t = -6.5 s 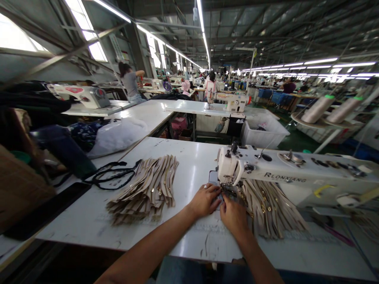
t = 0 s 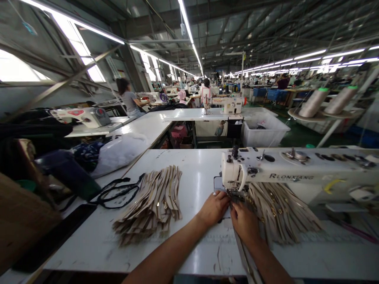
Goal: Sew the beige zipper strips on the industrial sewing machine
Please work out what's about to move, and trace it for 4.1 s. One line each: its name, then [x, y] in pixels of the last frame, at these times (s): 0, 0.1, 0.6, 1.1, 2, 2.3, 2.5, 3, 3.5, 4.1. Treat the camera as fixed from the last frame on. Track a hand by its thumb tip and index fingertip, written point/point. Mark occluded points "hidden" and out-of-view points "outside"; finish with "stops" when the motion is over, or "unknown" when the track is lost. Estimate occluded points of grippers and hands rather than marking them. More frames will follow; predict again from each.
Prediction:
right hand: [235, 208]/[230, 203] [235, 208]/[230, 203] [234, 208]/[230, 203] [234, 208]/[230, 203] [234, 206]/[230, 202] [234, 206]/[230, 202] [234, 207]/[230, 202] [236, 212]/[232, 206] [239, 222]/[233, 215] [237, 213]/[230, 211]

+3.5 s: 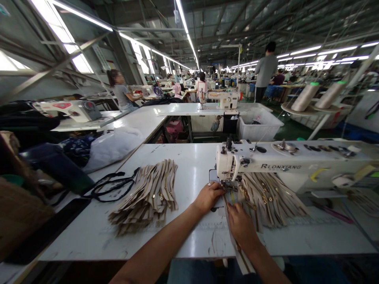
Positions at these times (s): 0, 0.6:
beige zipper strip: [232, 232] [229, 225]
right hand: [232, 211]/[226, 204] [230, 203]/[224, 201]

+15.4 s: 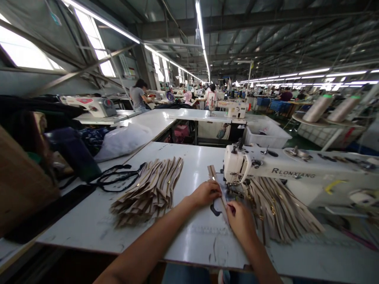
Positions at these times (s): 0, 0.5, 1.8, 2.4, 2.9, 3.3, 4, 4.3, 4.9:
beige zipper strip: [223, 200] [224, 203] [227, 194] [228, 195] [226, 192] [230, 194] stops
left hand: [221, 195]/[223, 196] [222, 194]/[226, 196] [225, 185]/[226, 189] [226, 186]/[227, 189] [226, 192]/[228, 188] [226, 202]/[226, 199] [229, 206]/[232, 205] [229, 204]/[231, 204] [228, 200]/[229, 198]
right hand: [230, 206]/[226, 205] [231, 208]/[226, 204] [232, 203]/[228, 198] [233, 205]/[229, 201] [233, 206]/[228, 203] [234, 207]/[230, 207] [235, 212]/[233, 213] [234, 210]/[232, 212] [232, 205]/[229, 199]

